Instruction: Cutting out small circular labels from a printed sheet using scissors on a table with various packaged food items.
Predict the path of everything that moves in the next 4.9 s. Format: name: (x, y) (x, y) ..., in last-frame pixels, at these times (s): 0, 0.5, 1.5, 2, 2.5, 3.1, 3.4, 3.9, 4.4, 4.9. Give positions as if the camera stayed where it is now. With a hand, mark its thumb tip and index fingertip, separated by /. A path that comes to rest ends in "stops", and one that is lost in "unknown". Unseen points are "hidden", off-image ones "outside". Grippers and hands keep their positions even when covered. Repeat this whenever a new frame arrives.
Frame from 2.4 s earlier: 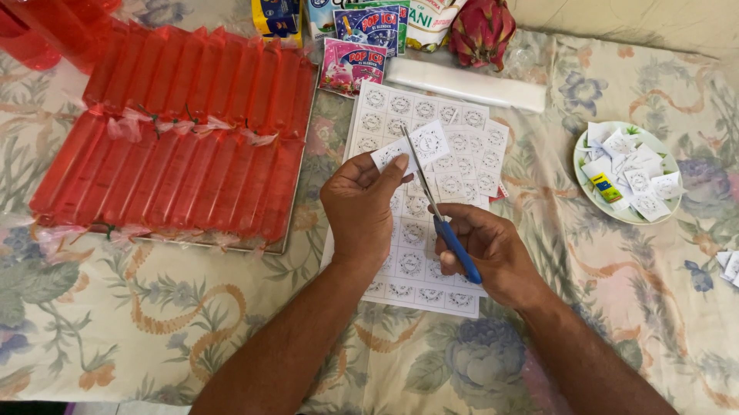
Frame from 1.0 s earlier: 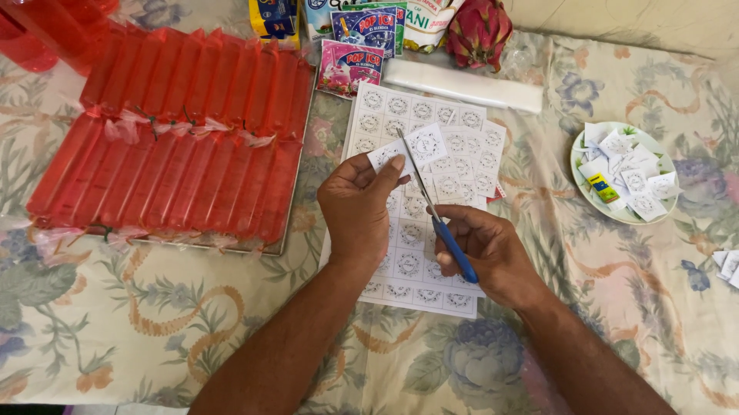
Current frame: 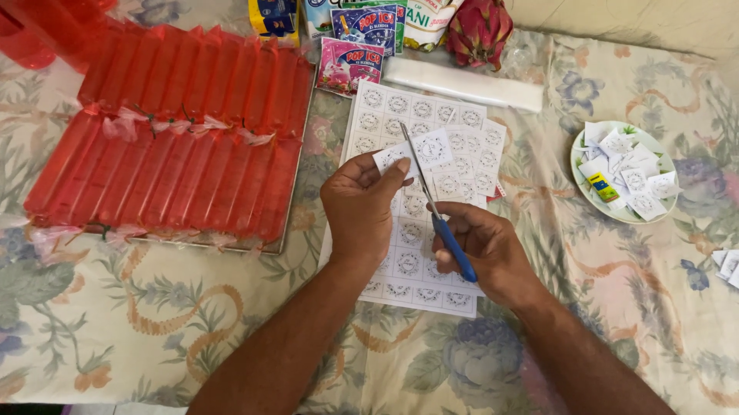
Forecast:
blue-handled scissors: (436, 212) (437, 213) (478, 183) (491, 188) (487, 191) (479, 203) (475, 207) (475, 203) (473, 203) (470, 198)
small cut paper labels: (405, 156) (405, 157) (393, 187) (417, 191) (430, 187) (427, 186) (426, 186) (425, 184) (426, 184) (455, 202)
left hand: (408, 162)/(395, 154) (409, 163)/(394, 153) (396, 194)/(392, 165) (416, 206)/(409, 175) (423, 201)/(415, 163) (422, 198)/(414, 167) (422, 197)/(416, 165) (420, 197)/(411, 170) (420, 196)/(417, 173) (444, 189)/(437, 193)
right hand: (435, 256)/(432, 209) (435, 255)/(431, 211) (480, 229)/(480, 179) (497, 228)/(500, 181) (495, 228)/(495, 193) (493, 243)/(497, 209) (482, 253)/(489, 217) (485, 244)/(492, 206) (488, 248)/(487, 225) (457, 234)/(478, 186)

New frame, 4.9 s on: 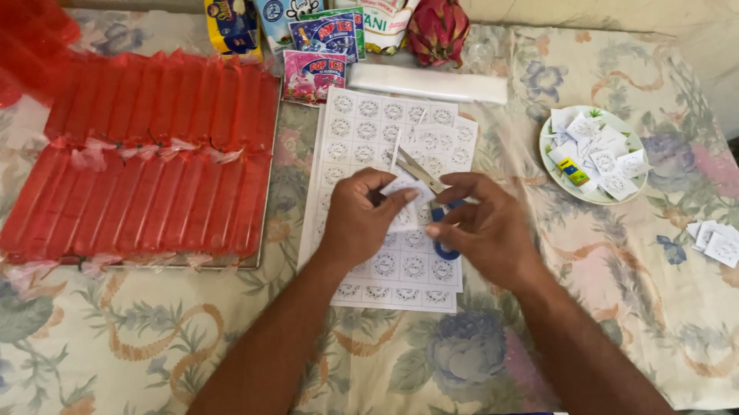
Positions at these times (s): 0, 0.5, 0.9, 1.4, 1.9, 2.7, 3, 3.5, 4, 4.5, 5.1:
small cut paper labels: (406, 203) (425, 212) (437, 212) (636, 131) (595, 157) stops
paper strip of three labels: (461, 153) (461, 153) (461, 153) (461, 153) (461, 153) (461, 153) (461, 153) (461, 153) (461, 153) (474, 139) (398, 188)
left hand: (409, 189)/(404, 194) (424, 203)/(411, 212) (434, 207)/(427, 210) (422, 205)/(413, 196) (403, 191)/(406, 194) (410, 208)/(405, 191) (422, 236)/(419, 209) (420, 222)/(422, 207) (420, 221)/(421, 209) (420, 224)/(420, 208) (405, 186)/(396, 205)
right hand: (427, 233)/(444, 183) (425, 234)/(429, 210) (435, 218)/(436, 212) (631, 131)/(623, 158) (610, 137)/(602, 147) (513, 380)/(440, 371) (480, 310)/(453, 307) (451, 197)/(464, 179) (449, 180)/(481, 156) (463, 169)/(475, 164) (428, 210)/(429, 204)

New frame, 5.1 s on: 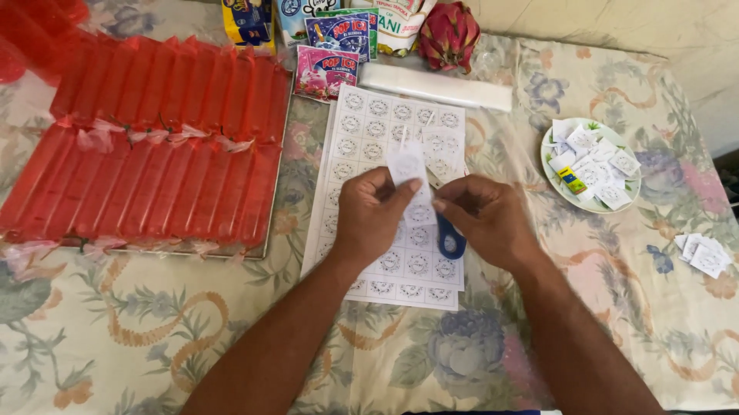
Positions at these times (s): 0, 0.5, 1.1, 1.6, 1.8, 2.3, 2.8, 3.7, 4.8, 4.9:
blue-handled scissors: (443, 202) (445, 197) (452, 198) (474, 177) (478, 159) (455, 175) (505, 145) (422, 191) (411, 200) (411, 200)
paper strip of three labels: (411, 184) (389, 174) (374, 191) (380, 200) (394, 206) (410, 232) (439, 170) (324, 147) (334, 157) (335, 157)
left hand: (418, 183)/(409, 201) (400, 169)/(400, 170) (386, 159)/(388, 162) (402, 182)/(399, 167) (404, 198)/(403, 161) (423, 226)/(422, 165) (427, 229)/(438, 167) (361, 151)/(345, 130) (376, 162)/(340, 134) (378, 162)/(342, 132)
right hand: (437, 208)/(438, 202) (459, 240)/(454, 196) (471, 239)/(461, 201) (494, 213)/(470, 184) (481, 198)/(473, 168) (445, 220)/(453, 174) (486, 176)/(495, 158) (429, 231)/(419, 193) (423, 240)/(404, 200) (423, 242)/(405, 201)

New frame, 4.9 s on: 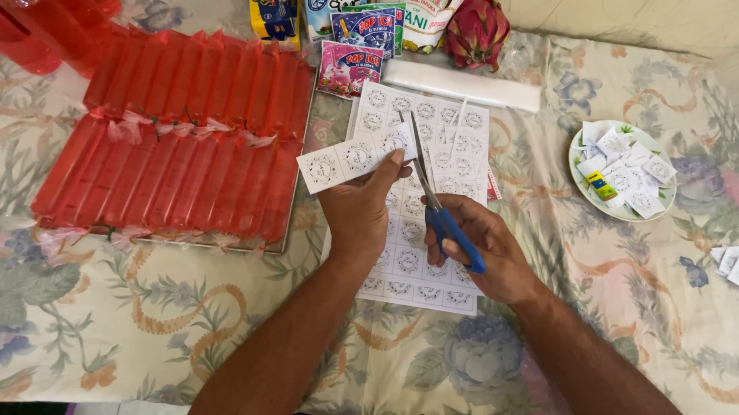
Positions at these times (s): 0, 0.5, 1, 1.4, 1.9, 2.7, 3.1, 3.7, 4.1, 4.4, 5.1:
blue-handled scissors: (432, 202) (431, 201) (431, 202) (431, 201) (430, 201) (430, 202) (429, 202) (429, 203) (428, 203) (429, 203) (492, 170)
paper strip of three labels: (357, 156) (358, 157) (359, 157) (359, 158) (357, 159) (356, 159) (357, 160) (357, 159) (357, 160) (358, 160) (427, 188)
left hand: (399, 162)/(364, 131) (403, 156)/(369, 125) (402, 154)/(374, 127) (401, 160)/(375, 137) (401, 161)/(377, 139) (401, 159)/(373, 136) (401, 161)/(375, 138) (401, 161)/(373, 139) (400, 160)/(371, 136) (401, 158)/(370, 132) (460, 205)/(459, 199)
right hand: (444, 245)/(426, 203) (443, 245)/(425, 202) (443, 244)/(426, 201) (440, 244)/(426, 202) (439, 244)/(426, 202) (435, 246)/(426, 202) (434, 246)/(426, 201) (432, 246)/(425, 201) (430, 246)/(424, 200) (430, 247)/(425, 199) (469, 212)/(485, 165)

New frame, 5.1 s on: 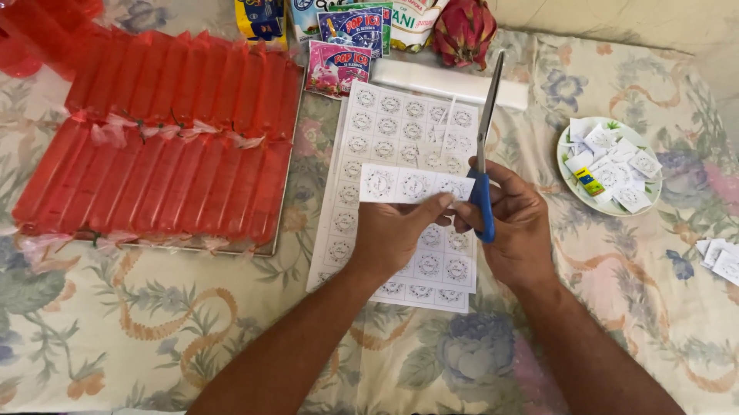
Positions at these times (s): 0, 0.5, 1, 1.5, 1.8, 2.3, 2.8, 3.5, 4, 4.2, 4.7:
blue-handled scissors: (480, 168) (485, 164) (420, 204) stops
paper strip of three labels: (416, 187) (416, 173) (359, 141) (376, 149) stops
left hand: (449, 204)/(448, 197) (420, 175)/(412, 166) (367, 144)/(352, 136) (384, 152)/(369, 145) stops
right hand: (459, 210)/(473, 163) (468, 197)/(480, 157) (422, 244)/(415, 205) stops

